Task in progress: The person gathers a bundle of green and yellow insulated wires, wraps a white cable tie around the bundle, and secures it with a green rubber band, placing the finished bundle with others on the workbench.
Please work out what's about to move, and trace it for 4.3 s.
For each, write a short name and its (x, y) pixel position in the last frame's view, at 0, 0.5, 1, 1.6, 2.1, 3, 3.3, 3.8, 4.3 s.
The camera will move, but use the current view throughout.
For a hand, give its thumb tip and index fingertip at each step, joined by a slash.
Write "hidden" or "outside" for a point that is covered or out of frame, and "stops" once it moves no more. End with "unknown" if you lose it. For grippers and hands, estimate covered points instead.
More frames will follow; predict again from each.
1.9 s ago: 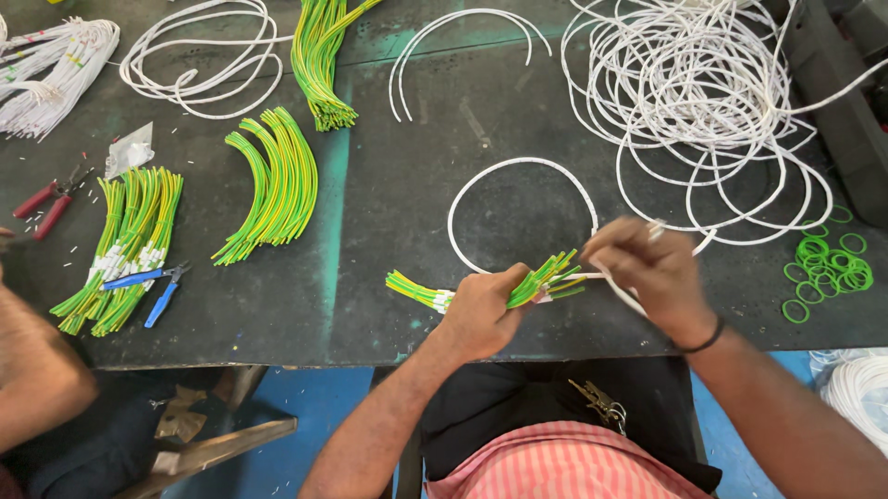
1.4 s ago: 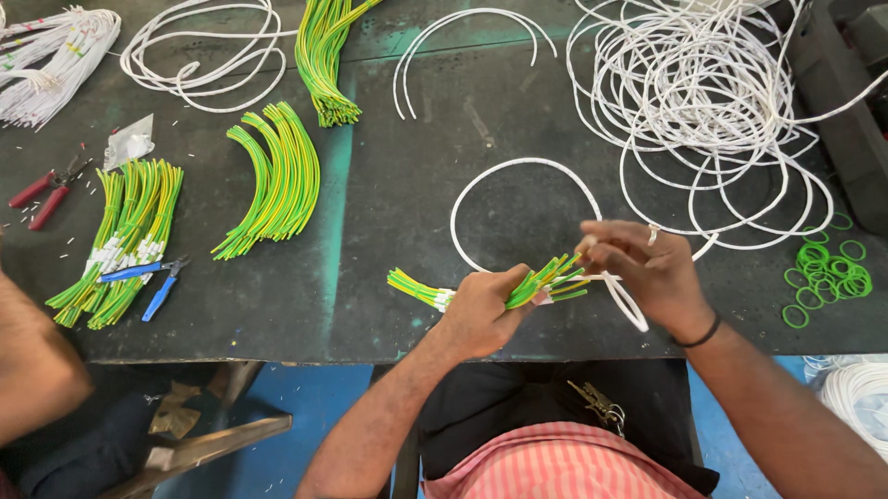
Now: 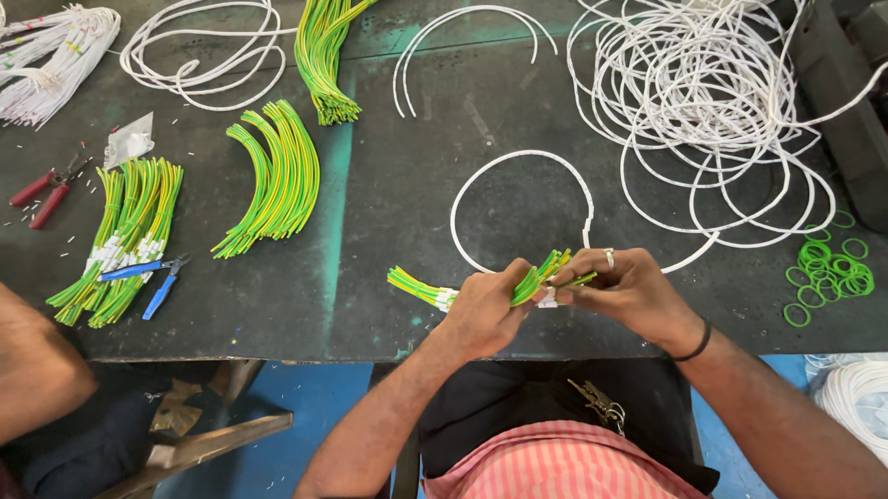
right hand: (567, 296)/(558, 285) (596, 262)/(590, 239) (589, 267)/(585, 257) (571, 283)/(568, 270) (608, 254)/(603, 243) (599, 259)/(598, 251) (599, 263)/(596, 253) (566, 293)/(564, 287) (611, 264)/(590, 247)

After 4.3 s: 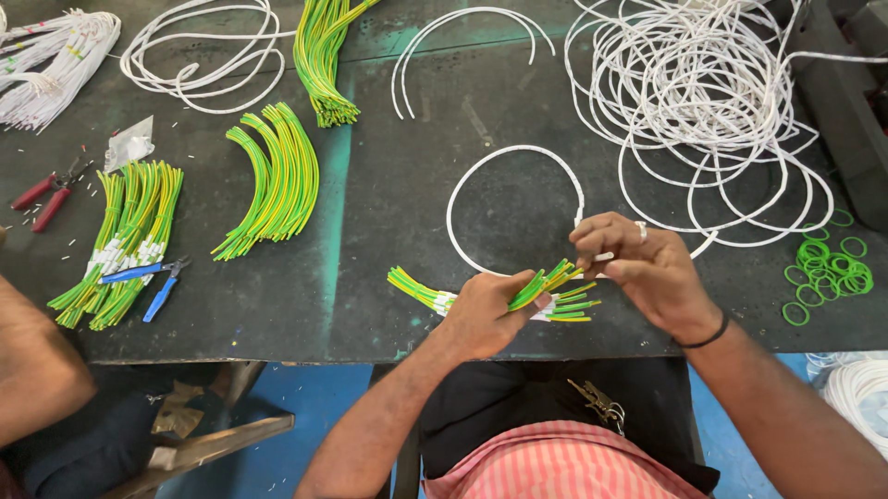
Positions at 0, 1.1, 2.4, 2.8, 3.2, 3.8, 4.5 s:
looped white sleeve tubing: (515, 147) (513, 153) (518, 168) (517, 155) (516, 156) (513, 166) (519, 164)
right hand: (610, 265)/(589, 247) (596, 270)/(583, 257) (596, 258)/(596, 242) (580, 265)/(578, 250) (590, 270)/(582, 258) (569, 286)/(557, 273) (588, 259)/(599, 265)

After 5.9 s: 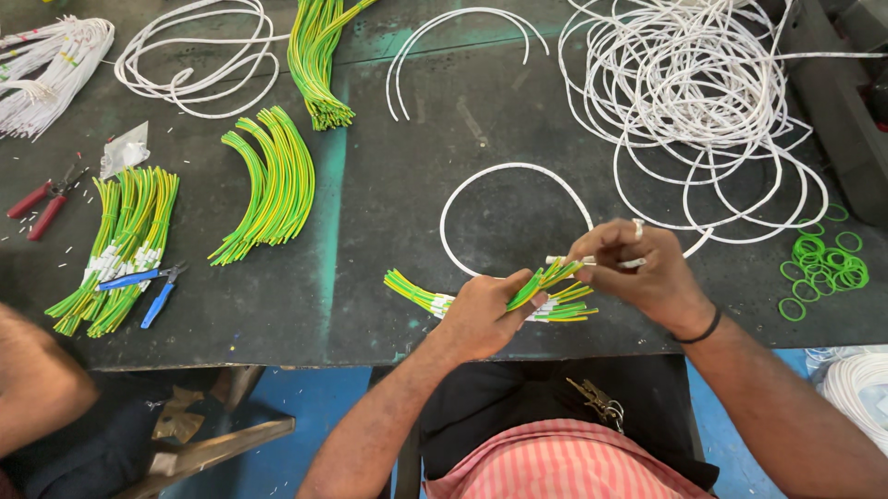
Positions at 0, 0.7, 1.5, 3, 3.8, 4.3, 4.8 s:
right hand: (581, 273)/(581, 260) (586, 275)/(576, 253) (593, 258)/(592, 246) (603, 260)/(600, 262) (588, 267)/(574, 246) (602, 251)/(602, 242) (589, 261)/(582, 247)

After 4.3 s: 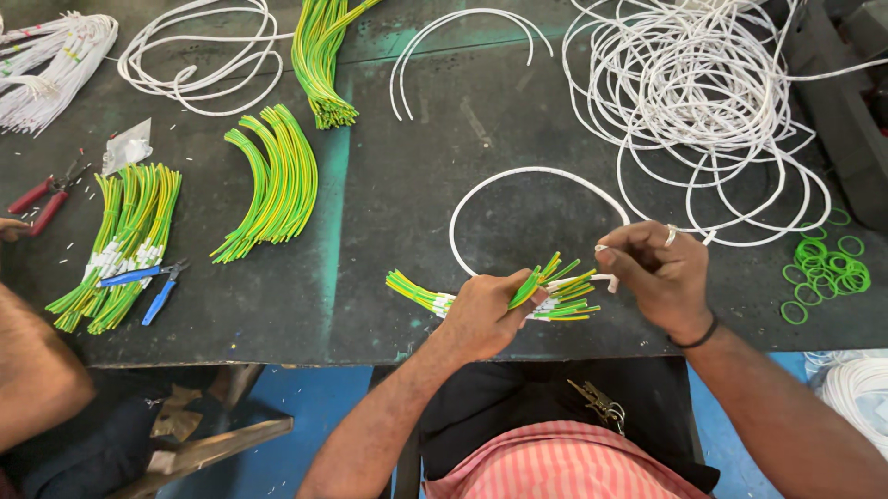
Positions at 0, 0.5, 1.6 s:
right hand: (604, 251)/(604, 242) (592, 260)/(585, 247) (650, 216)/(625, 183)

